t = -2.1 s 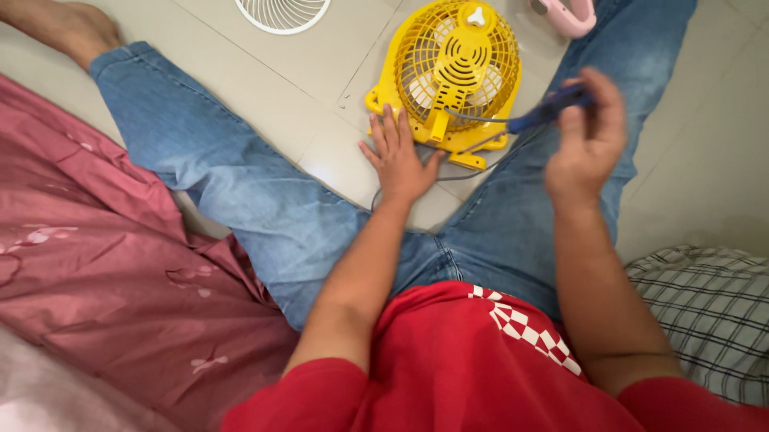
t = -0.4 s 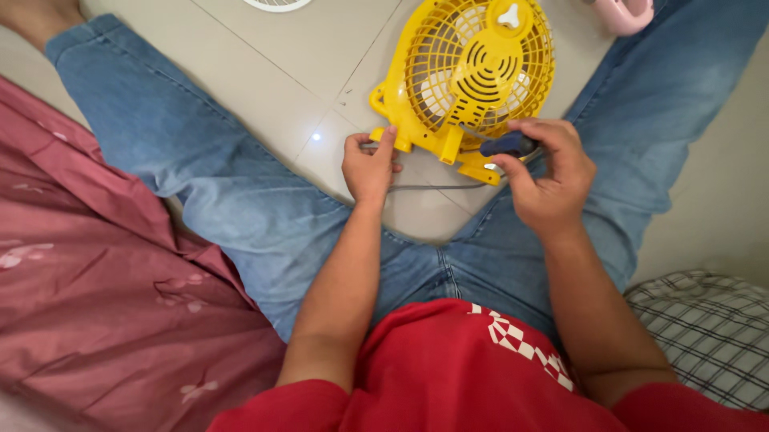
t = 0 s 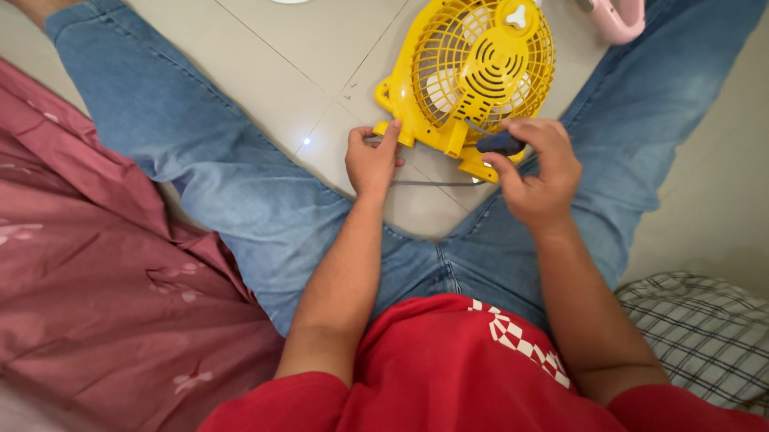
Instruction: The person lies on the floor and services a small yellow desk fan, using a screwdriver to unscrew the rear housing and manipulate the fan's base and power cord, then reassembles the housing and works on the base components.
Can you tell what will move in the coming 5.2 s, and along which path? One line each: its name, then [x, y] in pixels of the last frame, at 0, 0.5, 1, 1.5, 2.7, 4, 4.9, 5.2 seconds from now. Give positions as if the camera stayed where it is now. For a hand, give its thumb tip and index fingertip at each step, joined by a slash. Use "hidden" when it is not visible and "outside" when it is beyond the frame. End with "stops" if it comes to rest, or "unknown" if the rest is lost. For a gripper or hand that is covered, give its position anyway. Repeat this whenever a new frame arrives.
blue-handled screwdriver: [494, 144] [484, 151] [487, 155] [488, 163] [499, 156] [519, 179] [409, 132] [409, 132]
left hand: [398, 123]/[377, 132] [398, 121]/[379, 130] [397, 122]/[377, 131] [471, 169]/[476, 133] [479, 149]/[485, 125] [433, 179]/[430, 168] [378, 130]/[367, 122] [417, 159]/[412, 155]
right hand: [485, 154]/[515, 129] [475, 147]/[501, 128] [479, 155]/[507, 141] [501, 154]/[499, 128] [486, 160]/[512, 121] [575, 124]/[566, 120] [474, 136]/[466, 151] [433, 131]/[460, 146]

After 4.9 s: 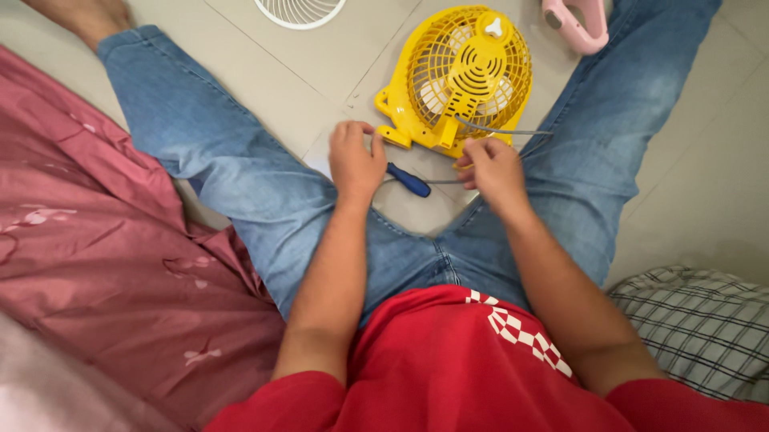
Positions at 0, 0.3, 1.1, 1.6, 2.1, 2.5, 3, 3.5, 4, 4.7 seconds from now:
yellow desk fan: [463, 82] [462, 79] [527, 49] [544, 91] [528, 108] [527, 109] [526, 109] [579, 90] [565, 87] [541, 72]
left hand: [379, 138]/[369, 131] [415, 164]/[411, 162] [411, 126]/[450, 142] [425, 106]/[476, 108] [446, 113]/[455, 111] [443, 107]/[446, 110] [423, 130]/[445, 119] [368, 132]/[395, 128] [436, 205]/[440, 193] [445, 201]/[443, 199]
right hand: [466, 139]/[461, 155] [429, 135]/[455, 151] [520, 103]/[502, 125] [510, 153]/[489, 165] [465, 166]/[457, 174] [429, 248]/[431, 237] [459, 172]/[487, 134] [567, 147]/[585, 114] [572, 128]/[584, 102] [597, 94]/[569, 72]

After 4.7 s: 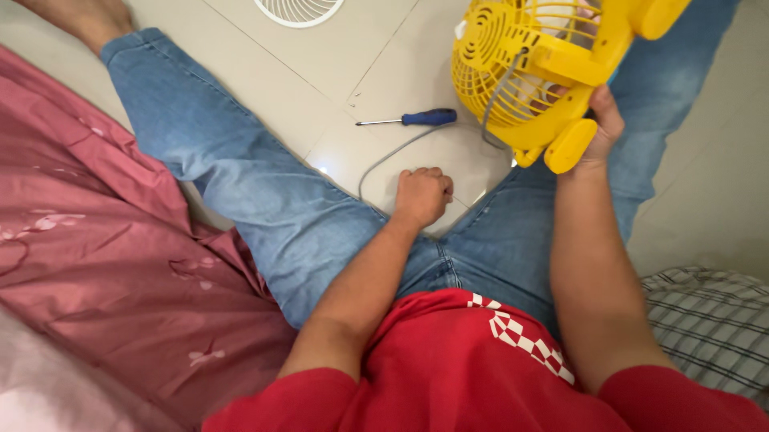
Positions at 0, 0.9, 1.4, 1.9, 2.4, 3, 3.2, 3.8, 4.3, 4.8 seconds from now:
yellow desk fan: [547, 66] [557, 74] [552, 73] [556, 79] [530, 84] [485, 77] [487, 74] [480, 79] stops
blue-handled screwdriver: [410, 119] [410, 119] [410, 119] [419, 141] [409, 186] [391, 172] [388, 169] [393, 143] [517, 193] [566, 149]
left hand: [449, 199]/[447, 197] [346, 106]/[342, 107] [385, 126]/[378, 107] [414, 154]/[414, 138] [391, 187]/[392, 180] [387, 180]/[384, 171] [386, 178]/[381, 168] [399, 156]/[395, 144] [476, 214]/[467, 184] [430, 169]/[414, 147]
right hand: [606, 88]/[578, 65] [615, 112]/[589, 88] [610, 112]/[585, 84] [610, 112]/[578, 89] [542, 124]/[522, 109] [483, 126]/[466, 121] [494, 131]/[470, 130] [540, 146]/[537, 143] [520, 191]/[524, 188] [597, 117]/[577, 132]

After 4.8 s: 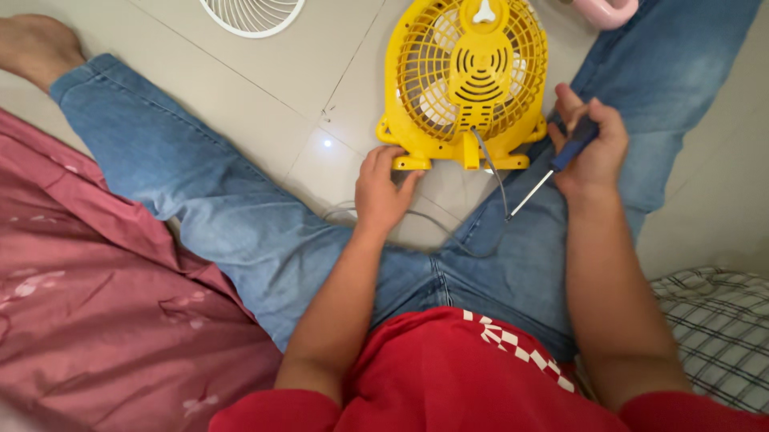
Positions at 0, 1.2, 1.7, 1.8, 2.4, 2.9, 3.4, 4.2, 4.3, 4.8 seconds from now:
blue-handled screwdriver: [561, 161] [542, 162] [540, 162] [540, 162] [606, 145] [506, 169] [495, 171] [479, 176] stops
left hand: [418, 173]/[400, 152] [413, 171]/[397, 157] [414, 172]/[398, 157] [414, 171]/[398, 157] [435, 171]/[415, 160] [454, 182]/[453, 163] [456, 178]/[455, 159] [463, 175]/[457, 155] stops
right hand: [603, 105]/[580, 123] [568, 104]/[556, 120] [565, 104]/[554, 119] [565, 104]/[554, 119] [683, 107]/[648, 115] [504, 155]/[519, 154] [478, 170]/[496, 161] [470, 187]/[504, 169] [469, 183]/[502, 170] [470, 182]/[498, 172]

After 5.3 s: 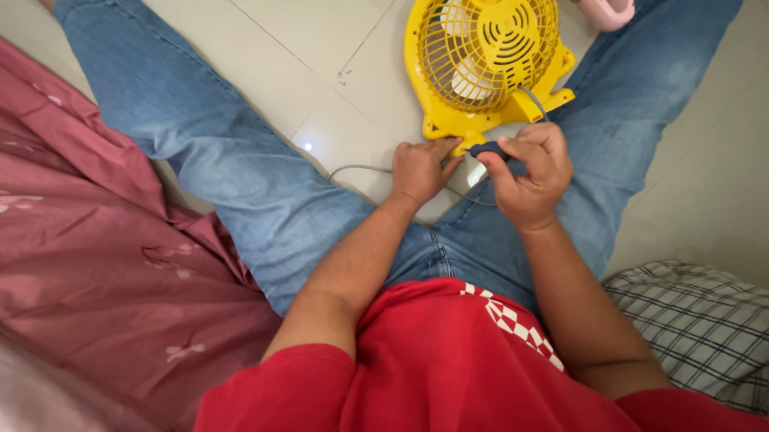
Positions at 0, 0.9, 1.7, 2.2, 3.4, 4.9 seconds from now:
left hand: [461, 160]/[458, 141] [483, 158]/[492, 134] [484, 159]/[491, 134] [480, 161]/[498, 129] [481, 163]/[485, 133] [477, 164]/[489, 143]
right hand: [476, 155]/[503, 143] [493, 153]/[506, 133] [498, 164]/[506, 138] [498, 158]/[504, 140] [489, 153]/[507, 138] [505, 169]/[501, 140]

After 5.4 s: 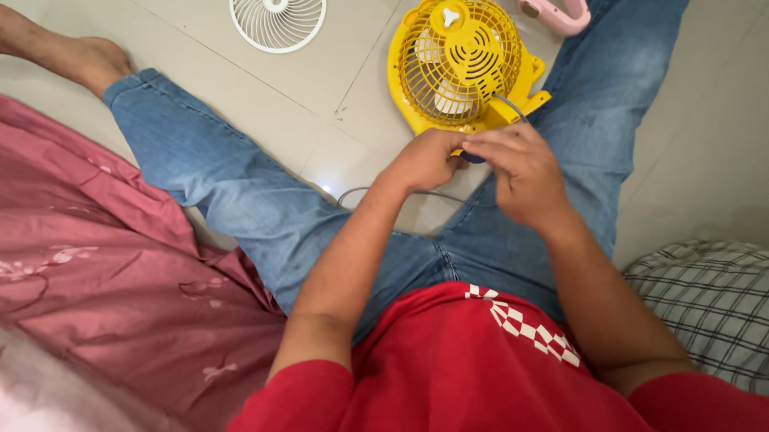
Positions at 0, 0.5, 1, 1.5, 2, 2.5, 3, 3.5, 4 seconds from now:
right hand: [484, 161]/[468, 141] [481, 162]/[472, 148] [476, 162]/[483, 144] [475, 164]/[485, 145] [475, 162]/[484, 148] [477, 162]/[483, 148] [473, 164]/[487, 142] [471, 163]/[486, 143] [469, 168]/[482, 146]

